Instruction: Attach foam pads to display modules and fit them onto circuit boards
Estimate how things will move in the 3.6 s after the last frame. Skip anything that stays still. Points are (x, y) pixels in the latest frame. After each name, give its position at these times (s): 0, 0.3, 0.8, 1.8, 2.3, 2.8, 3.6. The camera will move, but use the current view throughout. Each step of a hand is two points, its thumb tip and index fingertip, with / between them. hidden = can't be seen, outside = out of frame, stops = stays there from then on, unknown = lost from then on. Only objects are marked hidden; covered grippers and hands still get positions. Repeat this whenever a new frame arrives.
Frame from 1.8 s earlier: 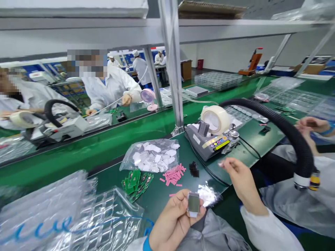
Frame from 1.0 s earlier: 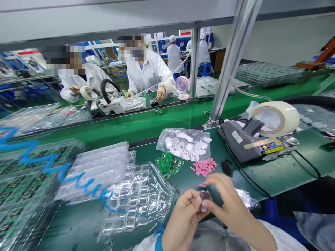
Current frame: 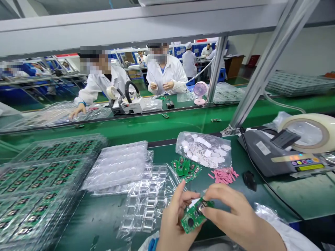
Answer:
green circuit board: (196, 215) (225, 227) (243, 229) (188, 127) (170, 124) (134, 137) (134, 137)
clear bag of plastic frames: (147, 200) (147, 200) (147, 200) (147, 200) (147, 200) (147, 200) (157, 196)
left hand: (200, 216)/(186, 181) (227, 230)/(208, 184) (239, 238)/(225, 187) (188, 128)/(186, 125) (171, 117)/(167, 117) (169, 169)/(169, 164) (166, 199)/(165, 202)
right hand: (211, 209)/(205, 214) (242, 234)/(231, 230) (269, 238)/(253, 234) unknown

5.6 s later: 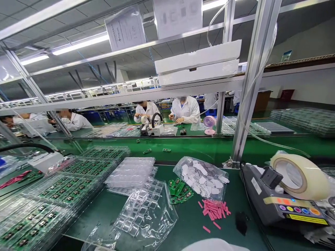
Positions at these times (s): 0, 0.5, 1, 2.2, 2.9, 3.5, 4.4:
clear plastic display frame: hidden hidden hidden (183, 216) (189, 216) (184, 206) (188, 221)
dark LCD glass panel: hidden hidden (187, 235) (196, 210) (201, 212) (197, 203) (199, 209)

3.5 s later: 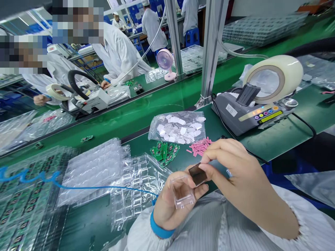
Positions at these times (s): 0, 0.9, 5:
clear plastic display frame: (183, 193) (202, 216) (184, 244)
dark LCD glass panel: (198, 174) (204, 181) (192, 216)
left hand: (168, 193)/(190, 188) (201, 243)/(213, 207) outside/(207, 230)
right hand: (207, 160)/(207, 170) (215, 169)/(212, 180) (218, 204)/(219, 194)

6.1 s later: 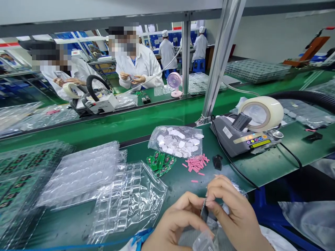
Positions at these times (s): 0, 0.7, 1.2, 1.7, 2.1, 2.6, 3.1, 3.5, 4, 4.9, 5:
clear plastic display frame: (205, 243) (206, 231) (214, 242) (211, 237) (201, 227) (198, 213) (207, 212) (202, 202) (213, 212) (186, 198) (186, 200)
dark LCD glass panel: (204, 208) (211, 204) (213, 206) (209, 205) (207, 203) (212, 198) (215, 198) (226, 189) (212, 208) (186, 197) (186, 199)
left hand: outside/(217, 240) outside/(216, 229) outside/(227, 236) outside/(224, 229) (197, 240)/(212, 224) (188, 207)/(208, 212) (199, 208)/(214, 207) (200, 202)/(215, 202) (207, 212)/(217, 203) (182, 201)/(190, 190) (181, 201)/(190, 191)
right hand: (208, 200)/(211, 208) (223, 202)/(224, 210) (217, 198)/(218, 206) (217, 198)/(214, 204) (220, 209)/(219, 217) (227, 188)/(226, 184) (210, 211)/(204, 192) (229, 197)/(220, 183) (222, 220)/(214, 200) (217, 163)/(215, 162) (214, 164)/(214, 161)

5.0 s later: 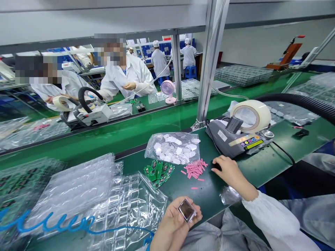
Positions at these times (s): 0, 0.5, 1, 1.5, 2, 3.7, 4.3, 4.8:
clear plastic display frame: (187, 211) (189, 213) (200, 219) (191, 212) (182, 215) (201, 219) (204, 228) (196, 226)
dark LCD glass panel: (187, 210) (189, 211) (200, 217) (191, 209) (181, 213) (200, 218) (203, 225) (195, 224)
pink foam strip: hidden hidden (205, 232) (194, 224) (186, 221) (208, 229) (208, 239) (199, 237)
left hand: (183, 213)/(191, 200) (184, 215)/(194, 204) (201, 231)/(206, 212) (192, 220)/(198, 206) (178, 223)/(185, 204) (197, 227)/(206, 212) (196, 230)/(213, 222) (188, 233)/(207, 222)
right hand: (213, 168)/(212, 166) (202, 181)/(204, 186) (210, 214)/(213, 231) (199, 221)/(200, 222) (191, 147)/(192, 144) (250, 224)/(242, 233) (226, 204)/(203, 192) (211, 188)/(196, 189)

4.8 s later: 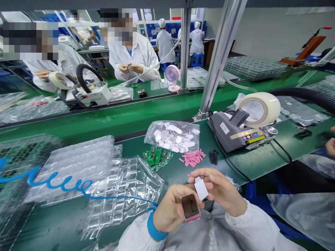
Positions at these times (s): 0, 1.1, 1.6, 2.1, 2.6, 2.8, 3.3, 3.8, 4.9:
clear plastic display frame: (191, 208) (186, 192) (177, 192) (198, 189) (222, 188) (215, 178) (205, 181) (188, 180) hidden
dark LCD glass panel: (190, 206) (183, 191) (198, 190) (211, 189) (222, 188) (215, 178) (205, 180) (188, 179) hidden
white backlight sheet: (201, 188) (193, 191) (177, 189) (198, 186) hidden hidden hidden hidden hidden
left hand: (183, 213)/(201, 205) (191, 203)/(189, 183) (187, 203)/(180, 188) (199, 193)/(194, 178) (220, 183)/(215, 183) (213, 177)/(209, 176) (201, 179)/(198, 181) (184, 180)/(180, 187) (160, 199)/(151, 170)
right hand: (209, 175)/(193, 176) (203, 201)/(193, 199) (190, 207)/(180, 200) (205, 196)/(198, 192) (250, 143)/(250, 145) (255, 141)/(250, 146) (213, 184)/(215, 190) (197, 173)/(199, 176) (164, 197)/(162, 187)

